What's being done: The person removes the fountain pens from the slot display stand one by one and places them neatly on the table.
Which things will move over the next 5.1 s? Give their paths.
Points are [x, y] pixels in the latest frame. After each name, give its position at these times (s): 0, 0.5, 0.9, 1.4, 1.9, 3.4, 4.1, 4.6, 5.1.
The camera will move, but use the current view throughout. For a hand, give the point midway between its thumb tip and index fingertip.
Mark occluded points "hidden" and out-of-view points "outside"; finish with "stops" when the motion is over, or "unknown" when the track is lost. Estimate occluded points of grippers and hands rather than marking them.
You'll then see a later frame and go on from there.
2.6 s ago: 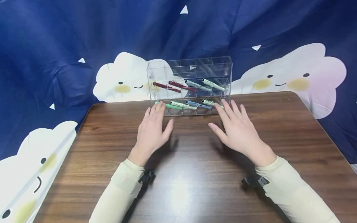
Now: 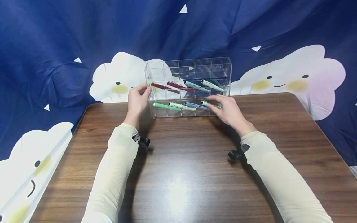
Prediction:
light green fountain pen: [209, 105] [209, 105] [210, 105] [213, 100] [219, 93] [236, 118] [234, 124] stops
right hand: [211, 102] [210, 103] [210, 103] [213, 97] [221, 89] [241, 106] [237, 115] [236, 116] [239, 112]

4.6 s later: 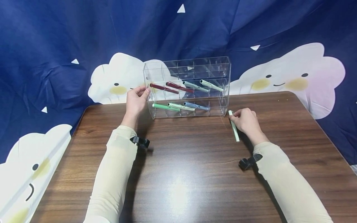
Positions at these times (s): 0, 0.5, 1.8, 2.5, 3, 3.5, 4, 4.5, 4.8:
pale mint fountain pen: [211, 85] [211, 85] [211, 85] [211, 85] [212, 86] [211, 86] [215, 83] [218, 78] [220, 75]
right hand: [236, 116] [239, 112] [226, 92] [217, 85] [213, 84] [213, 84] [217, 80] [220, 74] [223, 72]

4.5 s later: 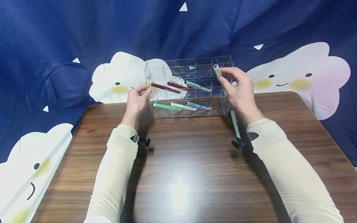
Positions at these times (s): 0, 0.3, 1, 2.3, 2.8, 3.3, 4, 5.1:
pale mint fountain pen: [220, 77] [222, 75] [232, 82] [242, 108] [244, 116] [244, 122] [242, 126] [242, 126]
right hand: [223, 74] [226, 72] [235, 78] [245, 100] [246, 107] [246, 114] [245, 117] [247, 106]

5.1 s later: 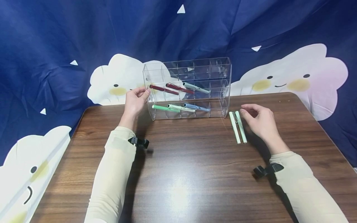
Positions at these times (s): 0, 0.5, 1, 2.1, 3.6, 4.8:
gray-teal fountain pen: [196, 88] [196, 88] [196, 88] [196, 88] [195, 88] [205, 81]
right hand: [246, 107] [243, 99] [234, 94] [211, 88] [197, 86] [209, 79]

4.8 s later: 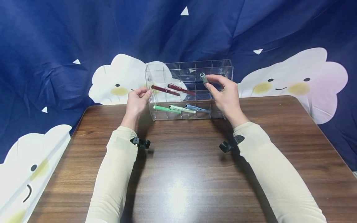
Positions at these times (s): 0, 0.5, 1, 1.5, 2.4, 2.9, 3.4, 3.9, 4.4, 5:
gray-teal fountain pen: [207, 82] [209, 80] [212, 81] [219, 86] [230, 103] [237, 110] [244, 116] [248, 122] [248, 126] [248, 128]
right hand: [210, 80] [213, 78] [216, 80] [222, 84] [233, 97] [239, 103] [246, 108] [250, 114] [250, 118] [250, 120]

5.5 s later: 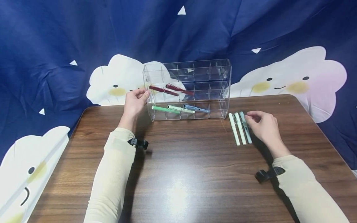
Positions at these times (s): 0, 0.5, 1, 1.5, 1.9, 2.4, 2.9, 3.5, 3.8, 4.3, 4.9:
blue fountain pen: [196, 108] [196, 108] [196, 108] [196, 108] [196, 108] [196, 108] [194, 109] [197, 107] [199, 104] [202, 101] [208, 99]
right hand: [251, 114] [244, 108] [230, 103] [216, 103] [206, 104] [199, 105] [198, 107] [201, 105] [202, 103] [205, 99] [212, 97]

